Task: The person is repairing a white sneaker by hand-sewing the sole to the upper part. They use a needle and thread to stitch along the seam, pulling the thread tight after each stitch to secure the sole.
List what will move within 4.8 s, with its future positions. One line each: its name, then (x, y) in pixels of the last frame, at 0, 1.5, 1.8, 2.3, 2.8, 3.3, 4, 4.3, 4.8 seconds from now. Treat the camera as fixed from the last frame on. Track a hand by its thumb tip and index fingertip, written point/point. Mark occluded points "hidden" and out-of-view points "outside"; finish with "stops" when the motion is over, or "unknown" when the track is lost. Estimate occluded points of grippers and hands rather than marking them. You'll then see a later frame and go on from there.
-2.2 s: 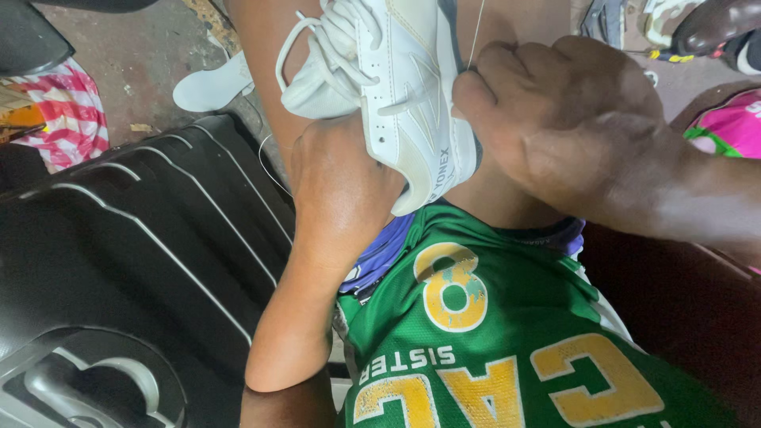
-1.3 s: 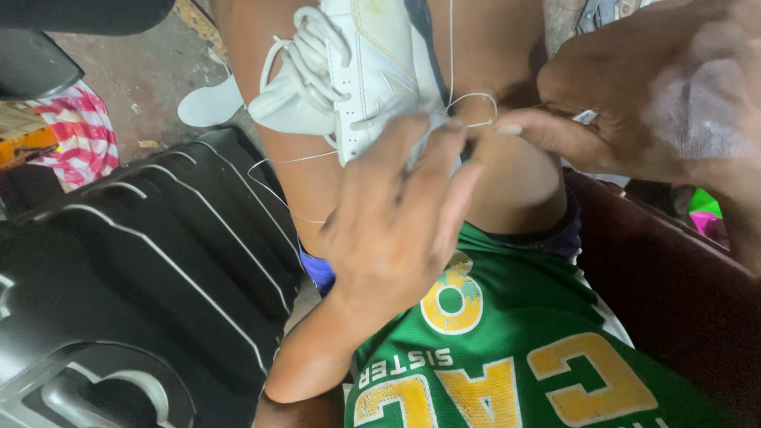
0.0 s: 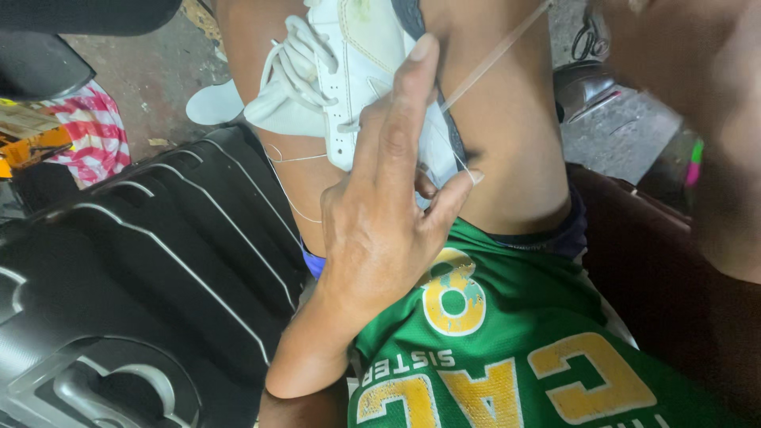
white sneaker: (363, 77) (355, 108) (372, 107) (379, 101) (387, 106) (368, 108) (374, 95) stops
wooden-handled stitching awl: hidden (450, 127) (473, 130) (513, 136) (503, 123) (445, 108) (661, 41) (524, 137) (477, 135)
white sewing thread: (476, 74) (311, 184) (440, 61) (470, 66) (454, 107) (303, 179) (479, 78) (504, 55) (504, 55)
left hand: (472, 180)/(407, 68) (248, 215)/(243, 221) (375, 188)/(364, 177) (370, 181)/(355, 211) (376, 176)/(368, 140) (384, 182)/(376, 168) (406, 162)/(395, 147) (405, 156)/(405, 146) (404, 159)/(404, 152)
right hand: (578, 45)/(582, 31) (411, 190)/(419, 79) (495, 137)/(474, 50) (468, 143)/(490, 128) (503, 79)/(498, 109) (396, 86)/(426, 110) (563, 48)/(540, 47) (493, 126)/(464, 107) (483, 140)/(456, 112)

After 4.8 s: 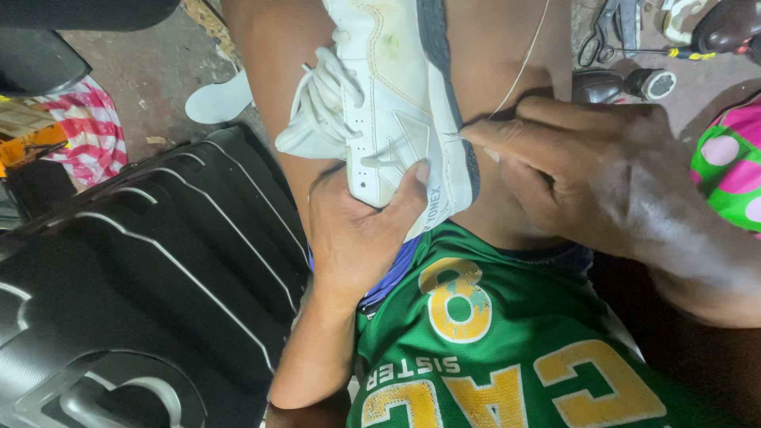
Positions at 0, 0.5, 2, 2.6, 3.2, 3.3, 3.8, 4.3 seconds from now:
white sneaker: (392, 107) (393, 111) (463, 116) (438, 130) (439, 114) (433, 116) (407, 126) (412, 123)
wooden-handled stitching awl: (497, 150) (480, 147) (577, 110) (566, 109) (548, 107) (546, 108) (514, 138) (476, 141)
white sewing thread: (523, 69) (523, 69) (353, 197) (339, 206) (386, 204) (373, 223) (505, 62) (498, 72)
left hand: (422, 173)/(421, 164) (426, 174)/(422, 168) (324, 198)/(297, 178) (278, 145)/(263, 134) (377, 217)/(367, 212) (358, 235)/(354, 229) (382, 178)/(378, 152) (414, 169)/(422, 125)
right hand: (503, 155)/(477, 127) (497, 145)/(490, 140) (531, 110)/(522, 114) (522, 120)/(515, 106) (517, 119)/(521, 105) (513, 122)/(523, 108) (485, 146)/(490, 135) (493, 140)/(497, 137)

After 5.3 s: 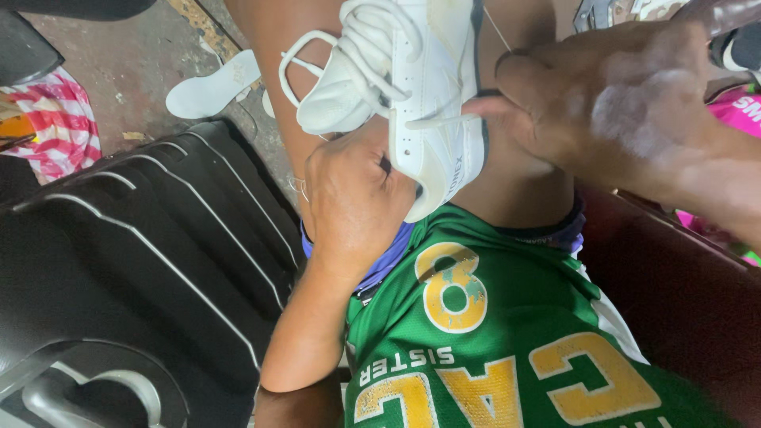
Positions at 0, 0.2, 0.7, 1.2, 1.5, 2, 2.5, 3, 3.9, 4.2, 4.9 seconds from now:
white sneaker: (416, 89) (423, 86) (418, 88) (424, 84) (422, 83) (428, 74) (430, 64) (462, 55) (421, 60) (427, 61) (416, 87)
wooden-handled stitching awl: hidden hidden (495, 96) (522, 89) (539, 85) (537, 91) (536, 98) (534, 105) hidden hidden (614, 124)
white sewing thread: (497, 33) (503, 29) (494, 58) (501, 37) (507, 89) (512, 93) (521, 91) (530, 100) (359, 166) (529, 59) (536, 112)
left hand: (412, 147)/(408, 133) (416, 144)/(412, 139) (405, 152)/(406, 141) (413, 152)/(409, 142) (400, 160)/(396, 137) (519, 144)/(519, 115) (498, 124)/(519, 59) (488, 116)/(498, 96) (520, 162)/(500, 47) (533, 167)/(497, 63) (366, 190)/(367, 161)
right hand: (490, 116)/(551, 91) (487, 115)/(533, 86) (523, 109)/(509, 92) (513, 115)/(546, 85) (544, 96)/(584, 82) (551, 132)/(591, 118) (553, 127)/(583, 104) (532, 119)/(533, 96) (508, 132)/(518, 108) (570, 122)/(574, 88) (567, 144)/(561, 46)

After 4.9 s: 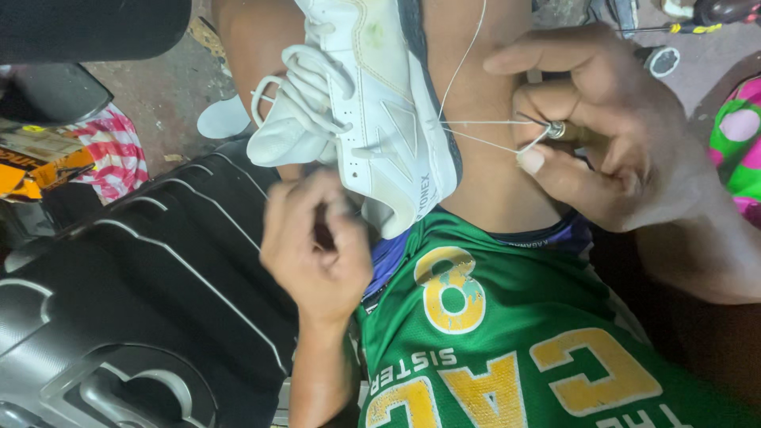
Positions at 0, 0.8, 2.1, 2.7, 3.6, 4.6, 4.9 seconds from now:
white sneaker: (375, 105) (380, 111) (390, 103) (377, 95) (388, 104) (380, 101) (379, 98)
wooden-handled stitching awl: (556, 130) (478, 145) (537, 104) (446, 117) (676, 16) (460, 114) (475, 126)
white sewing thread: (482, 122) (305, 197) (481, 104) (319, 180) (496, 91) (484, 48) (484, 48)
left hand: (336, 201)/(334, 175) (240, 214)/(249, 248) (383, 180)/(367, 143) (381, 173)/(367, 182) (218, 240)/(238, 224) (416, 152)/(413, 133) (416, 153)/(414, 135)
right hand: (519, 150)/(495, 60) (423, 186)/(438, 100) (531, 81)/(519, 95) (403, 101)/(423, 115) outside/(645, 4) (492, 128)/(462, 104) (500, 136)/(466, 111)

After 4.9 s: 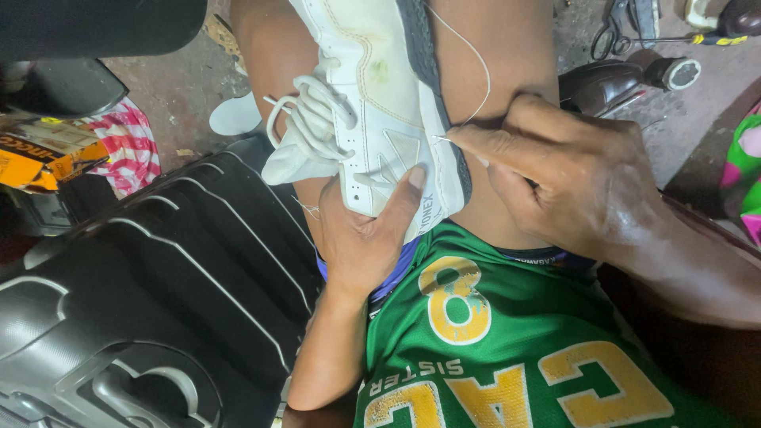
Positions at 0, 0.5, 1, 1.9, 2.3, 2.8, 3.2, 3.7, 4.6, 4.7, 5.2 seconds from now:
white sneaker: (380, 119) (387, 120) (387, 119) (410, 131) (436, 109) (404, 125) (411, 123) (424, 126) (386, 130) (390, 129) (392, 123)
wooden-handled stitching awl: (476, 152) (448, 139) (474, 149) (509, 129) (528, 109) (491, 132) (506, 124) hidden hidden hidden (444, 141)
white sewing thread: (486, 74) (486, 74) (486, 74) (334, 211) (354, 243) (367, 217) (300, 217) (347, 242) (458, 61) (462, 61) (454, 55)
left hand: (418, 178)/(416, 159) (421, 176)/(413, 158) (417, 175)/(414, 162) (323, 239)/(305, 216) (335, 261)/(331, 257) (343, 209)/(347, 190) (230, 240)/(224, 231) (329, 266)/(326, 263) (390, 192)/(383, 157) (397, 189)/(388, 154) (378, 174)/(379, 149)
right hand: (501, 161)/(467, 137) (494, 171)/(449, 127) (504, 160)/(463, 131) (475, 136)/(473, 118) (497, 121)/(479, 99) (451, 149)/(452, 128) (466, 143)/(465, 124) (488, 140)/(481, 119) (447, 158)/(451, 143) (443, 156)/(450, 140) (446, 155)/(447, 136)

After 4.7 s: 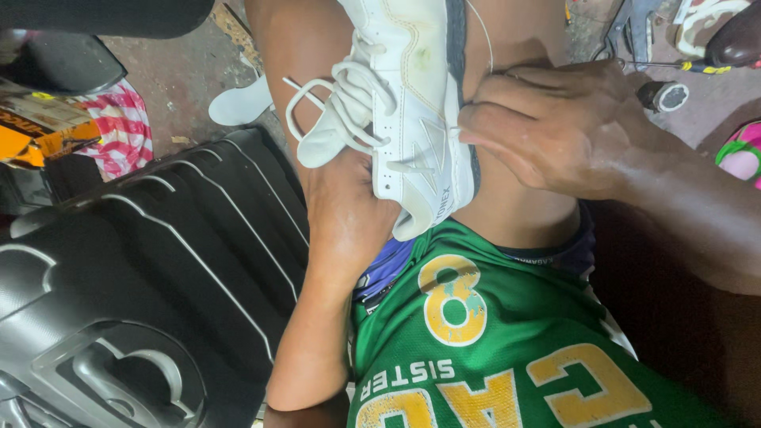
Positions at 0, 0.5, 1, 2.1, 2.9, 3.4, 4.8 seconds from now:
white sneaker: (407, 113) (403, 111) (417, 118) (398, 124) (403, 118) (393, 120) (405, 97)
wooden-handled stitching awl: hidden (466, 125) (513, 123) (456, 137) (493, 118) (511, 108) (576, 173)
white sewing thread: (489, 48) (479, 43) (334, 194) (466, 68) (462, 97) (460, 112) (501, 169)
left hand: (413, 170)/(408, 134) (394, 156)/(397, 130) (227, 204)/(212, 189) (395, 176)/(396, 145) (397, 172)/(395, 162) (387, 171)/(393, 146) (456, 171)/(471, 118)
right hand: (464, 140)/(473, 123) (466, 139)/(469, 119) (476, 135)/(482, 116) (463, 149)/(472, 131) (463, 139)/(483, 121) (497, 140)/(575, 117) (533, 198)/(531, 179)

